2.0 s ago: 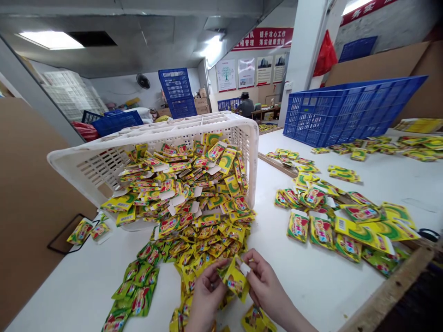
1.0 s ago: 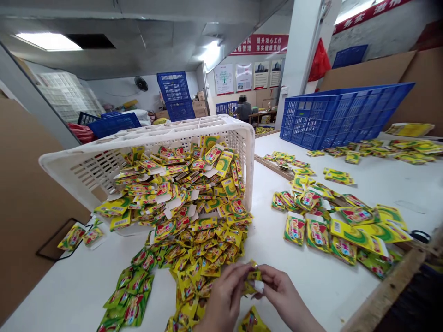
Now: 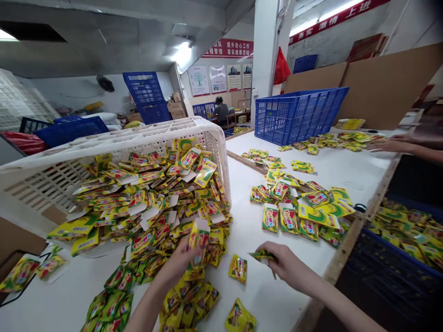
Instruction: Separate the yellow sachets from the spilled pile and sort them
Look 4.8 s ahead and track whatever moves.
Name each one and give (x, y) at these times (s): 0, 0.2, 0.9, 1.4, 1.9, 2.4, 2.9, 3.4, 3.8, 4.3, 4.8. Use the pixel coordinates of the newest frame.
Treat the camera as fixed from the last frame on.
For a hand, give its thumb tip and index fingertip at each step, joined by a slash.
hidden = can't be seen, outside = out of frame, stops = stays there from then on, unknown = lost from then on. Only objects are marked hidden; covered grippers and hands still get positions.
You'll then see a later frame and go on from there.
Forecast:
small bunch of yellow and green sachets: (262, 255) (239, 249) (233, 299) hidden hidden hidden hidden hidden hidden hidden hidden
yellow sachet: (238, 268) (238, 268) (238, 268) (238, 268) (235, 274) (222, 270) (213, 277) (206, 260) (248, 247) (263, 253) (238, 250)
small yellow-green carton: (199, 242) (209, 283) (231, 317) (272, 219) (271, 210) stops
small yellow-green carton: hidden hidden hidden hidden hidden hidden hidden hidden hidden (211, 206) (225, 286)
left hand: (203, 243)/(203, 237) (220, 282)/(225, 285) outside/(244, 291) (221, 267)/(219, 246) (126, 269)/(132, 260) (133, 266)/(139, 263) (138, 269)/(144, 262) (194, 266)/(197, 258) (216, 224)/(222, 218) (215, 215)/(215, 203) (243, 298)/(241, 290)
right hand: (267, 261)/(258, 261) (240, 252)/(238, 246) (253, 298)/(240, 308) (280, 233)/(271, 225) (244, 274)/(239, 263) (233, 269)/(235, 263) (222, 268)/(228, 270) (213, 259)/(218, 262) (244, 251)/(242, 247) (261, 254)/(261, 252) (238, 253)/(238, 245)

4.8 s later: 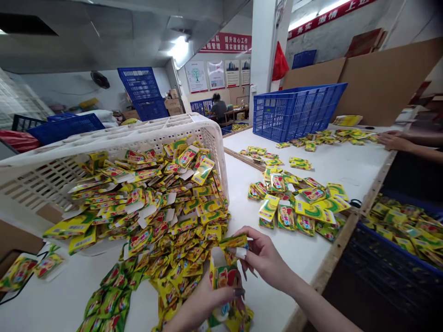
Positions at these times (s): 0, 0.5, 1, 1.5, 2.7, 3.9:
yellow sachet: (234, 246) (234, 264) (232, 286) hidden hidden hidden
small yellow-green carton: (222, 281) (229, 289) (231, 301) (266, 204) (269, 209) (269, 209)
small bunch of yellow and green sachets: hidden hidden hidden hidden (196, 272) (252, 255)
left hand: (240, 292)/(238, 285) (250, 309)/(237, 290) (244, 330)/(244, 288) (209, 277)/(211, 261) (185, 272)/(192, 261) (202, 238)/(202, 230)
right hand: (235, 249)/(235, 241) (243, 267)/(234, 262) (258, 287)/(243, 292) (273, 218)/(268, 214) (202, 262)/(206, 268) (252, 254)/(253, 257)

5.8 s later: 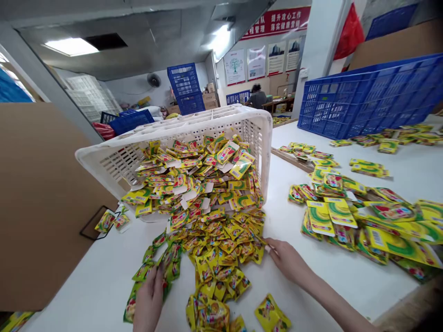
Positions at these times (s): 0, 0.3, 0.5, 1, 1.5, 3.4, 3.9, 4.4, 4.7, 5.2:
green sachet: (165, 261) (230, 263) hidden hidden hidden hidden hidden hidden hidden hidden
yellow sachet: (259, 242) (245, 273) (248, 276) (291, 259) (289, 256) hidden hidden hidden hidden hidden
small yellow-green carton: hidden hidden hidden hidden (245, 202) (327, 213) hidden hidden hidden hidden
green sachet: hidden hidden hidden hidden hidden (159, 289) (188, 273) (215, 257) (240, 257) hidden
yellow sachet: hidden hidden hidden hidden hidden hidden hidden hidden (246, 270) (277, 270)
left hand: (163, 270)/(164, 264) (226, 264)/(228, 259) (237, 269)/(245, 265) (255, 231)/(258, 222) (230, 212)/(242, 210) (201, 279)/(201, 261) unknown
right hand: (270, 250)/(260, 243) (261, 266)/(251, 269) (268, 273)/(254, 271) (292, 265)/(286, 262) (306, 267)/(287, 257) (347, 227)/(333, 214) (264, 264)/(257, 240) (273, 256)/(260, 246) (266, 271)/(258, 261) (281, 270)/(273, 253)

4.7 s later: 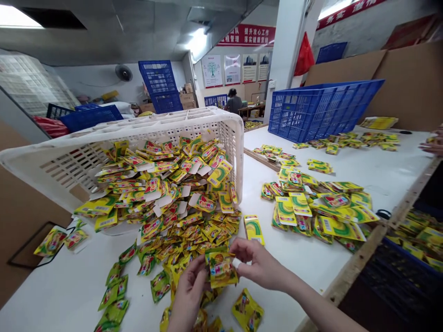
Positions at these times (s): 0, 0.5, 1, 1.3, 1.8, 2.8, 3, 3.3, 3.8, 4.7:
yellow sachet: (223, 269) (251, 264) (304, 260) (284, 240) (261, 274) hidden hidden hidden hidden hidden
small yellow-green carton: (254, 230) (254, 230) (258, 248) (261, 262) (256, 288) hidden hidden hidden hidden hidden
green sachet: hidden hidden hidden hidden hidden (116, 293) (118, 291) (172, 282) (250, 280) (250, 280)
yellow sachet: hidden hidden hidden hidden hidden hidden hidden (225, 229) (224, 279) (275, 253)
left hand: (205, 263)/(206, 256) (242, 253)/(243, 253) unknown
right hand: (241, 268)/(234, 259) (255, 263)/(248, 249) (309, 267)/(300, 257) (288, 245)/(284, 233) (282, 273)/(264, 281) (274, 215)/(266, 203) (233, 241)/(221, 232) (238, 238)/(228, 238) (242, 267)/(227, 259) (275, 259)/(269, 259)

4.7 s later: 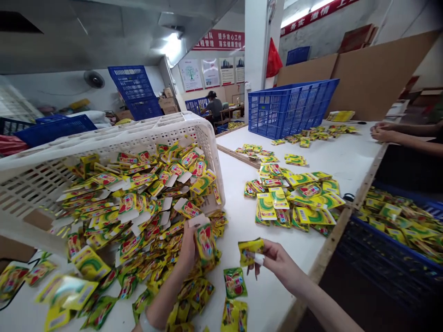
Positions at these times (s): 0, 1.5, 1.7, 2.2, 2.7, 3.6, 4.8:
green sachet: (235, 282) (235, 282) (235, 282) (222, 272) (222, 257) (226, 240) (221, 293)
small yellow-green carton: (204, 242) (245, 238) (260, 206) stops
small yellow-green carton: hidden hidden hidden hidden hidden (208, 274) (220, 310)
left hand: (196, 226)/(205, 224) (213, 295)/(204, 250) (173, 269)/(186, 244) (191, 261)/(199, 254) (216, 262)/(220, 261) (217, 274)/(220, 282) outside/(238, 295)
right hand: (250, 258)/(247, 259) (263, 242)/(252, 243) (258, 250)/(246, 234) (234, 267)/(227, 262) (230, 263)/(223, 252) (232, 243)/(230, 238) (247, 291)/(226, 300)

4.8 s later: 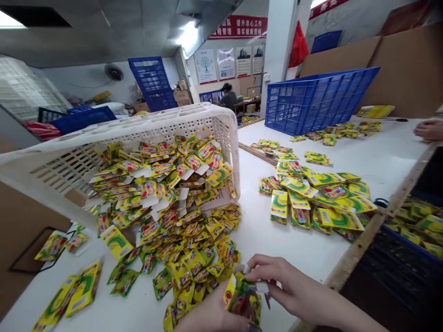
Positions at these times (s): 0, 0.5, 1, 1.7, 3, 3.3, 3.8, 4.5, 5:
small yellow-green carton: (239, 297) (264, 229) (267, 165) stops
green sachet: (162, 283) (162, 283) (161, 287) (216, 249) hidden hidden hidden hidden hidden
yellow sachet: hidden hidden (226, 221) (221, 250) (273, 248) (267, 233) (252, 248) hidden hidden
small yellow-green carton: hidden hidden hidden hidden (236, 207) (243, 257) (242, 275) (247, 299) (290, 189)
left hand: outside/(257, 285) (209, 288)/(208, 261) (164, 283)/(158, 285) (214, 255)/(216, 253) (237, 210)/(241, 201) (261, 264)/(259, 263) (267, 303)/(252, 286) (265, 327)/(259, 291) (211, 257)/(211, 235)
right hand: (268, 284)/(248, 288) (280, 232)/(272, 226) (230, 227)/(227, 222) (226, 252)/(226, 236) (275, 248)/(274, 248) (270, 234)/(268, 228) (255, 250)/(250, 243) (271, 285)/(255, 293) (290, 208)/(283, 199)

